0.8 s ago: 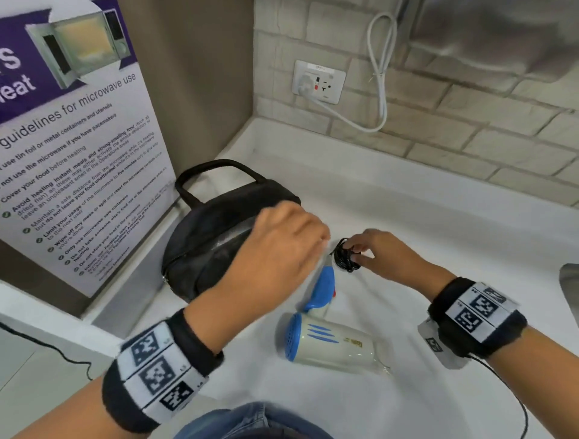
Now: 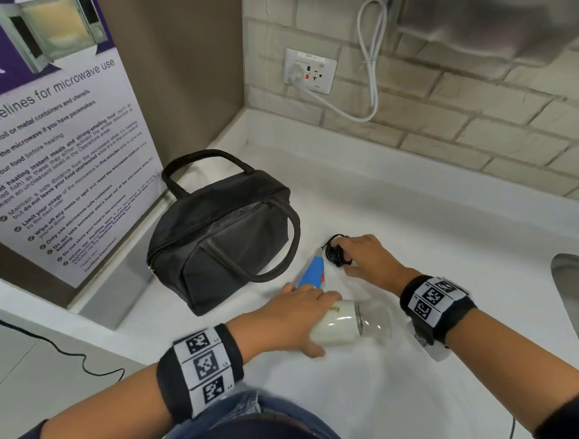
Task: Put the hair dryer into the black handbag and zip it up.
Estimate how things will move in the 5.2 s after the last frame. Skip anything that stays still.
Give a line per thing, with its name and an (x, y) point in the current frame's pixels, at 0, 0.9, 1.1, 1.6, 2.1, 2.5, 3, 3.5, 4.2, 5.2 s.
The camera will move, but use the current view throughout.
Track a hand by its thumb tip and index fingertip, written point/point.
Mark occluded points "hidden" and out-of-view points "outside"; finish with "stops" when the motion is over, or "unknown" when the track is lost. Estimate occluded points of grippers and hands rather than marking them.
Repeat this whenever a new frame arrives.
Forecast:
white and blue hair dryer: (333, 322) (302, 242) (279, 234) (273, 229) (255, 134) (208, 219) (222, 247) (226, 237) (218, 207) (218, 207)
black handbag: (222, 237) (222, 237) (222, 237) (222, 237) (222, 237) (217, 252) (225, 242) (229, 243) (229, 233) (228, 228)
left hand: (325, 352)/(340, 300) (317, 272)/(317, 208) (294, 255)/(301, 194) (282, 263)/(302, 196) (206, 172)/(205, 154) (195, 209)/(201, 212) (207, 188)/(211, 189) (207, 226)/(205, 181) (209, 217)/(205, 201) (198, 211)/(188, 206)
right hand: (347, 266)/(334, 244) (358, 189)/(358, 186) (359, 165)/(353, 160) (293, 248)/(276, 206) (278, 183)/(283, 157) (266, 226)/(257, 204) (245, 256)/(230, 252) (245, 220)/(266, 227) (267, 209)/(270, 212) (275, 177)/(279, 176)

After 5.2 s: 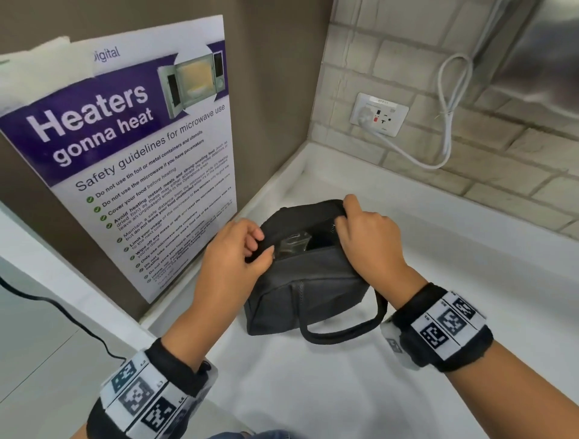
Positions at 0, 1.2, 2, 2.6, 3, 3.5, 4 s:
black handbag: (306, 272) (315, 281) (317, 284) (323, 283) (309, 276) (318, 282) (317, 274)
left hand: (271, 246)/(263, 240) (270, 254)/(259, 276) (275, 274)/(278, 260) (285, 268)/(279, 265) (280, 266)/(274, 264) (317, 258)/(310, 252) (316, 249)/(306, 253)
right hand: (345, 220)/(349, 219) (261, 271)/(273, 256) (279, 254)/(284, 264) (294, 250)/(299, 263) (347, 226)/(349, 236) (337, 241)/(340, 251) (371, 230)/(372, 238)

